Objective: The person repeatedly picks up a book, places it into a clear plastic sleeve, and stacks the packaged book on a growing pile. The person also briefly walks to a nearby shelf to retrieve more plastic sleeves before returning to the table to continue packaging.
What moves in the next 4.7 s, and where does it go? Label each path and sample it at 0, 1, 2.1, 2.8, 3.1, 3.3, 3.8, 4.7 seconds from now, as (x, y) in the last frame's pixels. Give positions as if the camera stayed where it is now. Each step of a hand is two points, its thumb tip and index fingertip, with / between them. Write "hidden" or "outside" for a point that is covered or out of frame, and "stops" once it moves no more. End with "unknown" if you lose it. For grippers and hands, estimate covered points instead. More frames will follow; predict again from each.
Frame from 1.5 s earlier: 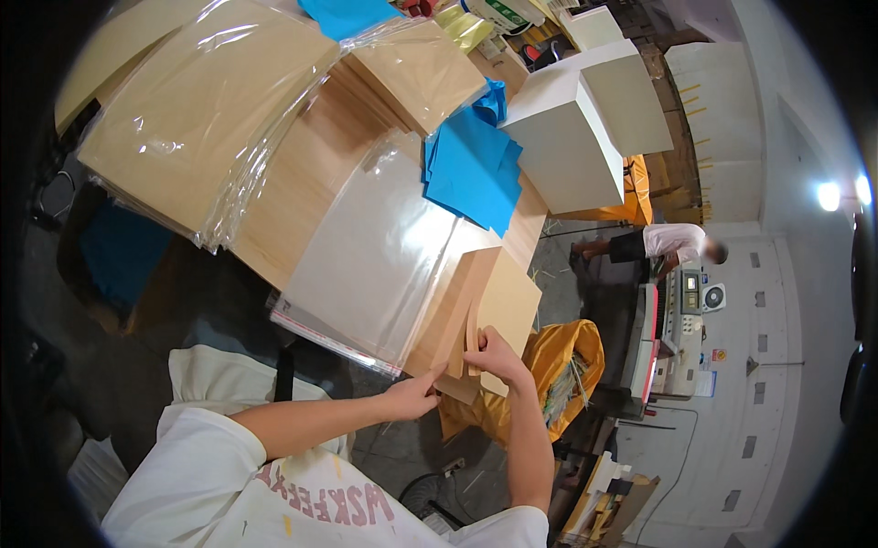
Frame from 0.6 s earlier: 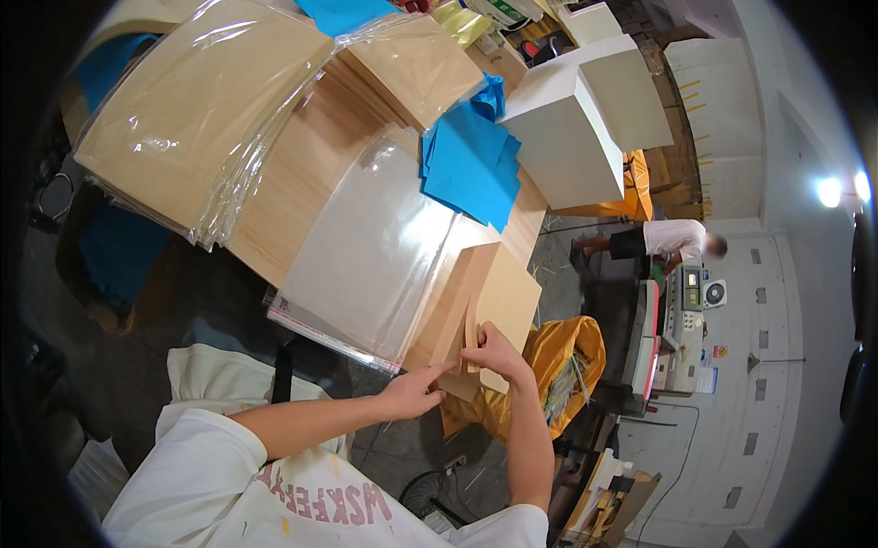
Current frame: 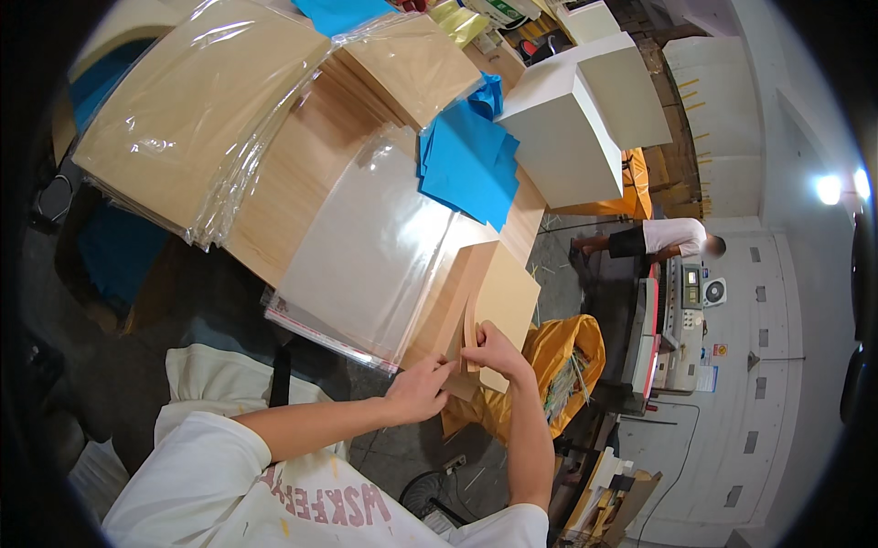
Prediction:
stack of tan paper sheets: (505, 308) (503, 308) (503, 313) (477, 329) (440, 364) (369, 396) (331, 380) (348, 376)
clear plastic sleeve: (365, 248) (365, 248) (365, 248) (365, 248) (365, 248) (365, 248) (385, 241) (381, 228)
left hand: (447, 392)/(453, 365) (444, 373)/(437, 347) (472, 336)/(464, 348) (423, 355)/(417, 350) (319, 304)/(340, 283) (328, 297)/(352, 273) (338, 268)/(346, 252) (298, 266)/(311, 251)
right hand: (465, 352)/(481, 343) (462, 352)/(478, 341) (477, 347)/(480, 345) (470, 380)/(468, 368) (445, 434)/(443, 409) (402, 467)/(393, 437) (370, 444)/(358, 421) (370, 448)/(362, 421)

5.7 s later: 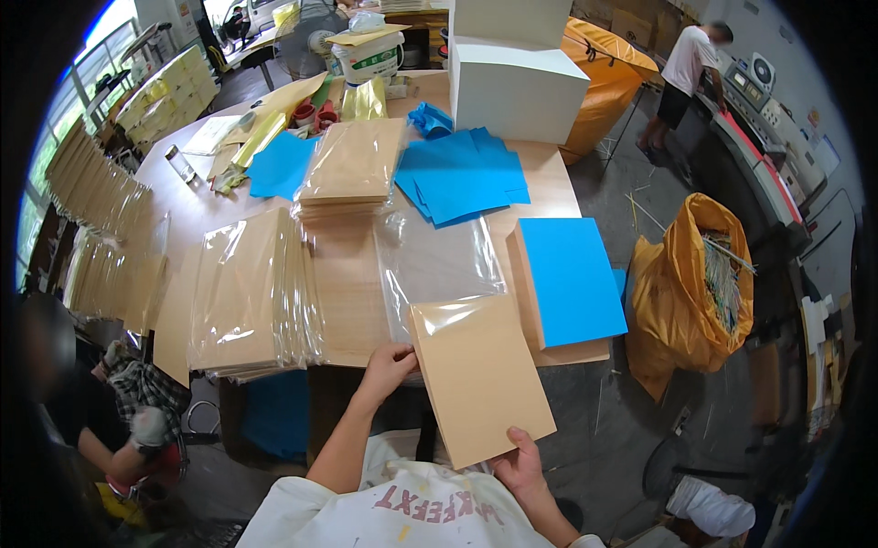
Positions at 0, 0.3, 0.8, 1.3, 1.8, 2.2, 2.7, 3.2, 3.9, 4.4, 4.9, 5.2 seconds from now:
stack of tan paper sheets: (481, 378) (490, 367) (499, 363) (485, 370) (467, 358) (461, 362) (428, 382) (436, 388) (439, 385) (425, 325) stops
clear plastic sleeve: (440, 271) (440, 277) (443, 277) (445, 281) (437, 281) (440, 292) (429, 315) (426, 327) (434, 376) (423, 330) stops
left hand: (418, 358)/(415, 357) (416, 349)/(410, 356) (439, 356)/(445, 354) (398, 322)/(418, 310) (400, 321)/(420, 318) (398, 310)/(413, 307) (382, 336)/(395, 326) (398, 366)/(403, 356) (404, 434)/(403, 420) (386, 388)/(387, 390) (382, 389)/(362, 385) (381, 390)/(373, 391)
right hand: (513, 431)/(502, 413) (521, 423)/(512, 405) (524, 422)/(519, 405) (508, 432)/(507, 413) (490, 417)/(492, 400) (477, 431)/(484, 411) (546, 406)/(519, 378) (477, 361)/(471, 357) (489, 435)/(479, 429) (486, 406)/(479, 410) (465, 400)/(483, 397) (465, 400)/(477, 400)

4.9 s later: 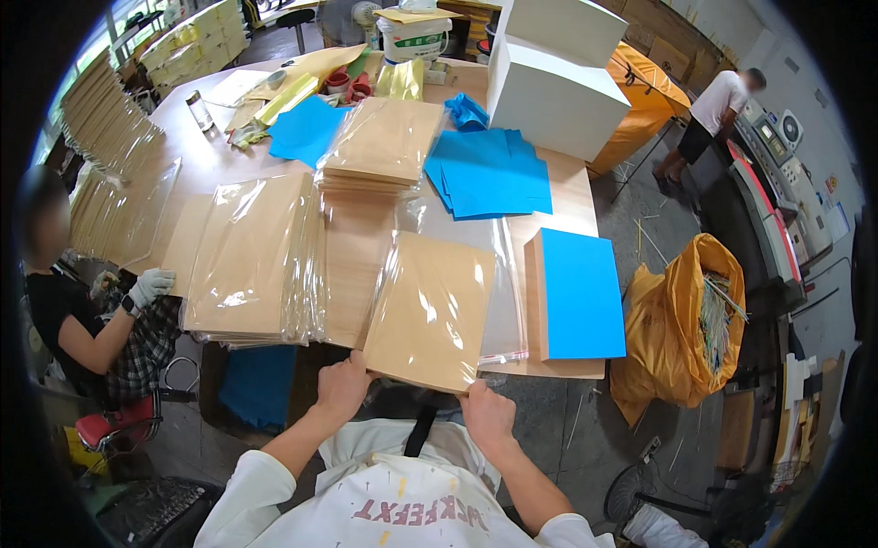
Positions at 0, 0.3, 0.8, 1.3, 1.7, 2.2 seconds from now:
left hand: (377, 375)/(356, 368) (376, 376)/(366, 376) (354, 357)/(364, 372) (451, 422)/(450, 415) (469, 431)/(465, 426) (254, 445)/(264, 447)
right hand: (459, 398)/(477, 397) (459, 397)/(469, 399) (468, 388)/(457, 397) (475, 418)/(457, 423) (489, 391)/(461, 407) (498, 378)/(476, 398)

